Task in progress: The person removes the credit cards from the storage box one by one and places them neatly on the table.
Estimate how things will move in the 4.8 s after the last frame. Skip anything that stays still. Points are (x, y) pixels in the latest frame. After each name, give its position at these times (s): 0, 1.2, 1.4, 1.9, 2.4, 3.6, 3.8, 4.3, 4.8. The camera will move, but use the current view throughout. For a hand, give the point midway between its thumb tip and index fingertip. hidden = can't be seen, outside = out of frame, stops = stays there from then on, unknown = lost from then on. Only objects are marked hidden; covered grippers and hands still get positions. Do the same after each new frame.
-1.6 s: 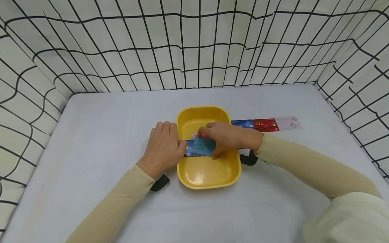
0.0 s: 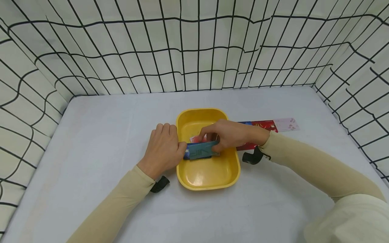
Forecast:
teal VIP card: (203, 151) (204, 149) (205, 148) (207, 149) (209, 149) (220, 144) (225, 141) (237, 136) (248, 132)
right hand: (198, 147) (204, 145) (205, 144) (206, 145) (209, 142) (221, 136) (226, 134) (238, 129) (248, 126)

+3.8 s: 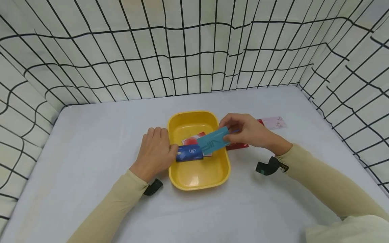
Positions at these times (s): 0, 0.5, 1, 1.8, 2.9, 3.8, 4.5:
teal VIP card: (214, 141) (225, 135) (235, 131) (249, 125) (257, 128) (258, 130) (259, 133)
right hand: (214, 134) (226, 129) (235, 126) (248, 120) (255, 124) (257, 124) (260, 127)

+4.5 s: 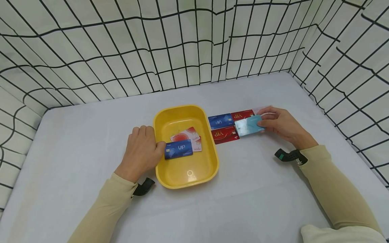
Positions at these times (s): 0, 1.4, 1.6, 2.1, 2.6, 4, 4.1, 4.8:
right hand: (249, 119) (249, 120) (249, 119) (252, 118) (251, 118) (226, 118) (223, 118) (203, 123)

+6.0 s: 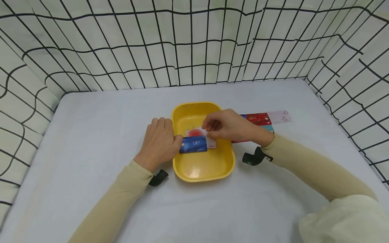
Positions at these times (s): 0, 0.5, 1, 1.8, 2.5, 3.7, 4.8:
right hand: (199, 133) (194, 136) (188, 138) (187, 143) stops

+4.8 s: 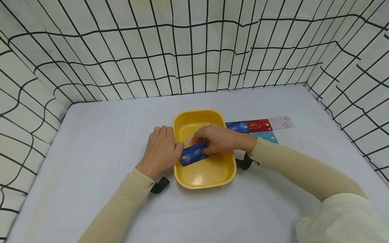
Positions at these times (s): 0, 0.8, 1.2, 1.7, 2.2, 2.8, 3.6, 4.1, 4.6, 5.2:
blue VIP card: (194, 154) (195, 152) (195, 151) (196, 150) (198, 150) (204, 149) (210, 149) (215, 148) (224, 144) (233, 139)
right hand: (189, 149) (191, 148) (191, 147) (192, 145) (195, 145) (201, 145) (207, 144) (212, 142) (222, 138) (232, 133)

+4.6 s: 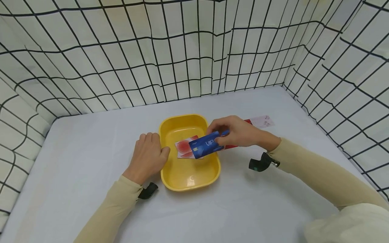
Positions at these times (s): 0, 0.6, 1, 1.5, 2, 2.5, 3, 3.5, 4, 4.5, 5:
blue VIP card: (207, 145) (214, 140) (220, 137) (227, 133) (236, 128) (243, 127) (249, 126) (254, 125) (259, 124) (264, 123) (269, 125)
right hand: (204, 139) (213, 134) (218, 131) (225, 127) (235, 123) (243, 121) (249, 120) (253, 118) (257, 118) (262, 117) (266, 119)

